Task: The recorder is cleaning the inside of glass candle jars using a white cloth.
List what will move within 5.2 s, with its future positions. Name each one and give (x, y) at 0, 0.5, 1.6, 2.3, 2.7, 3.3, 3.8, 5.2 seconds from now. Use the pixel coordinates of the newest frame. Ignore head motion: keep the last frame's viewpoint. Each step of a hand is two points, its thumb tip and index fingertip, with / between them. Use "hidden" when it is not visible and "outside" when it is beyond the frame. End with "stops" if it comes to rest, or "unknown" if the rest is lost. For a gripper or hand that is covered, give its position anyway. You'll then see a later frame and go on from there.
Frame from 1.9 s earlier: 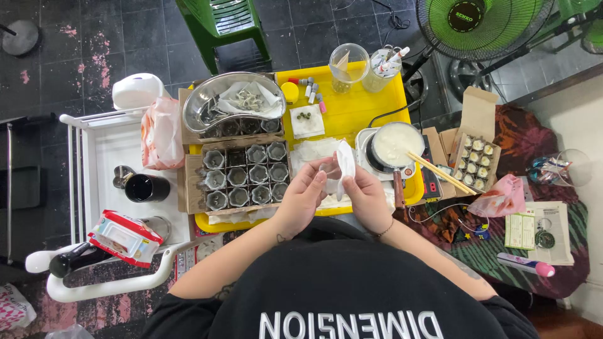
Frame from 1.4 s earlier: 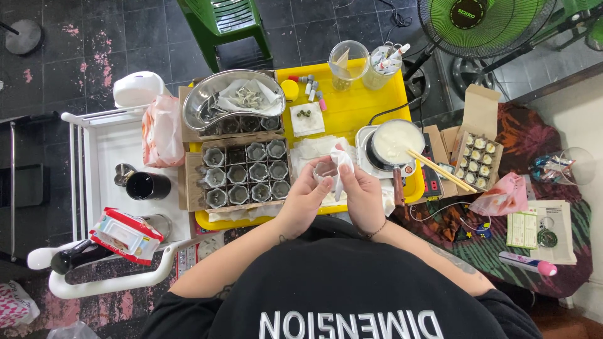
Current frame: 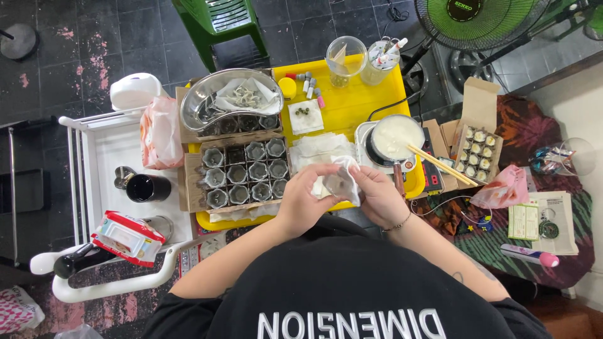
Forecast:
white cloth: (347, 178) (374, 175) (368, 184) (356, 188) (362, 190) (364, 188) (364, 198) (421, 189)
small faceted glass jar: (336, 183) (351, 186) (240, 153) stops
small faceted glass jar: (236, 173) (236, 173) (236, 173) (236, 173) (250, 175) (262, 169) (332, 168) (459, 135)
left hand: (342, 198)/(335, 170) (355, 203)/(347, 172) (250, 157)/(230, 137) (250, 182)/(229, 172) (254, 181)/(234, 173) (250, 172)/(235, 164) (288, 161)/(301, 143) (398, 155)/(403, 133)
right hand: (355, 169)/(341, 170) (382, 159)/(363, 156) (373, 173)/(358, 170) (359, 177)/(345, 177) (370, 174)/(347, 177) (377, 173)/(349, 173) (372, 183)/(353, 184) (410, 176)/(420, 182)

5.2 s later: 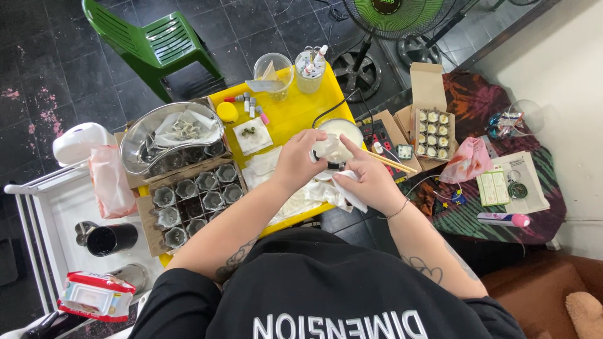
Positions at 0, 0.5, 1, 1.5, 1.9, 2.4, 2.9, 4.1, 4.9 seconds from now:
white cloth: (351, 190) (347, 184) (354, 182) (341, 195) (341, 188) (351, 185) (368, 172) (360, 185) (357, 186)
small faceted glass jar: (325, 148) (327, 151) (316, 132) (317, 131) (322, 134) (319, 134) (323, 136) stops
left hand: (324, 160)/(323, 138) (324, 165)/(329, 146) (310, 128)/(311, 124) (306, 121)/(309, 131) (313, 125)/(317, 132) (310, 123)/(315, 131) (320, 133)/(323, 127) (316, 123)/(325, 122) (317, 123)/(326, 121)
right hand: (336, 180)/(349, 183) (334, 172)/(345, 175) (342, 170)/(346, 172) (326, 187)/(339, 188) (327, 177)/(333, 180) (340, 170)/(342, 176) (367, 149)/(358, 152) (349, 174)/(356, 178) (344, 178)/(356, 178)

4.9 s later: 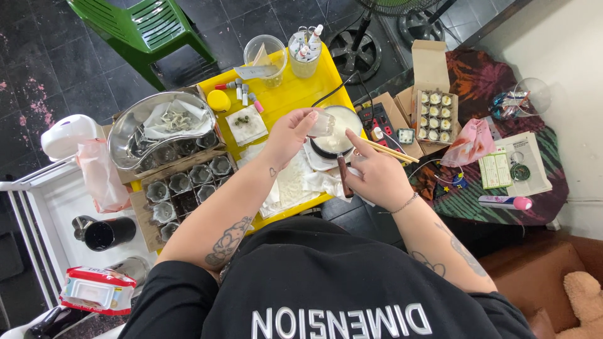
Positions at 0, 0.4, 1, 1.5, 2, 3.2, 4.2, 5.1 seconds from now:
white cloth: (356, 181) hidden hidden hidden (367, 188) (303, 161) (303, 164) (295, 172)
small faceted glass jar: (320, 124) (309, 124) (304, 128) (299, 131) (297, 138) (287, 163) (287, 172) (279, 182)
left hand: (314, 116)/(323, 113) (298, 115)/(309, 114) (290, 119)/(301, 121) (286, 122)/(294, 127) (283, 128)/(295, 132) (287, 180)/(278, 162) (291, 192)/(274, 150) (296, 204)/(272, 159)
right hand: (342, 173)/(355, 172) (355, 181)/(368, 183) (370, 186)/(378, 186) (375, 170)/(355, 142) (356, 178)/(368, 174) (309, 150)/(294, 153) (312, 165)/(298, 149) (294, 178)/(290, 162)

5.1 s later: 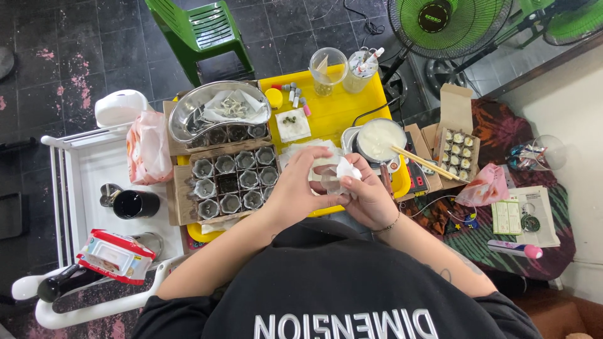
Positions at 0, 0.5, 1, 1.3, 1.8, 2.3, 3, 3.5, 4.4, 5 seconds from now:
white cloth: (347, 172) (353, 169) (354, 177) (352, 174) (358, 178) (348, 172) (354, 169) (359, 178) (359, 177) (354, 174)
left hand: (344, 201)/(329, 155) (341, 193)/(327, 163) (341, 200)/(335, 171) (340, 201)/(336, 170) (326, 191)/(323, 164) (330, 186)/(335, 164) (343, 192)/(333, 158) (331, 186)/(331, 159) (330, 188)/(330, 160) (330, 191)/(331, 164)
right hand: (346, 177)/(343, 162) (350, 179)/(352, 158) (347, 185)/(350, 173) (345, 170)/(349, 167) (361, 171)/(358, 173) (348, 164)/(347, 159) (358, 162)/(361, 147) (369, 154)/(337, 137) (368, 153)/(342, 139) (361, 152)/(336, 142)

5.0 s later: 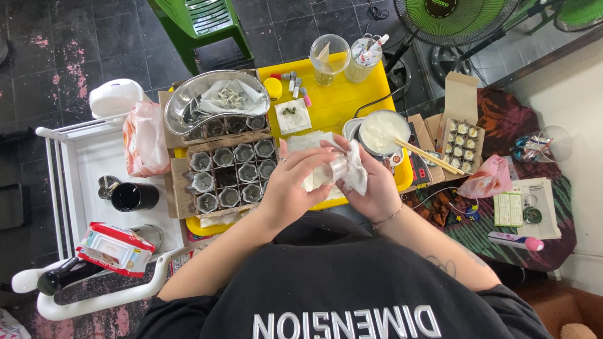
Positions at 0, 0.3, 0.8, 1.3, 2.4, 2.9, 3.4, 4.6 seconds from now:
white cloth: (353, 169) (346, 175) (343, 168) (339, 170) (348, 170) (341, 171) (356, 167) (349, 174)
left hand: (329, 186)/(330, 159) (325, 186)/(335, 160) (335, 181)/(325, 151) (335, 185)/(323, 158) (339, 186)/(329, 145) (340, 187)/(327, 156) (331, 188)/(325, 155) (331, 183)/(331, 160)
right hand: (361, 146)/(335, 136) (350, 159)/(335, 145) (338, 174)/(337, 149) (339, 168)/(330, 156) (353, 161)/(345, 144) (345, 164)/(335, 153) (366, 147)/(353, 133) (352, 154)/(348, 142)

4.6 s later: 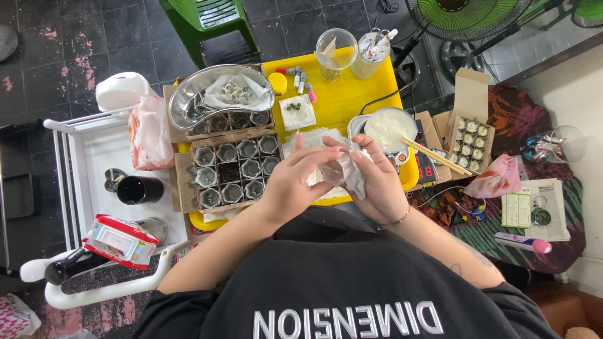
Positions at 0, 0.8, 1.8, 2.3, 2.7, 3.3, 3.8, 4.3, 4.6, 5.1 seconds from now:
white cloth: (354, 172) (360, 164) (350, 164) (343, 166) (335, 173) (313, 174) (332, 183) (345, 180) (349, 167) (335, 182)
small faceted glass jar: (335, 169) (339, 162) (327, 170) (250, 183) (261, 196) (295, 174) (308, 171) (296, 165) (306, 180) (309, 181)
left hand: (336, 182)/(337, 159) (338, 182)/(329, 146) (328, 185)/(322, 158) (248, 198)/(242, 174) (247, 205)/(256, 179) (302, 190)/(285, 170) (313, 185)/(311, 174) (296, 173)/(286, 155) (297, 182)/(298, 164) (308, 191)/(301, 168)
right hand: (358, 152)/(353, 141) (354, 166)/(359, 141) (341, 156)/(346, 157) (341, 144)/(338, 149) (337, 152)/(330, 157) (312, 176)/(301, 160) (329, 167)/(319, 163) (342, 167)/(340, 159) (343, 166)/(347, 160) (318, 195)/(320, 177)

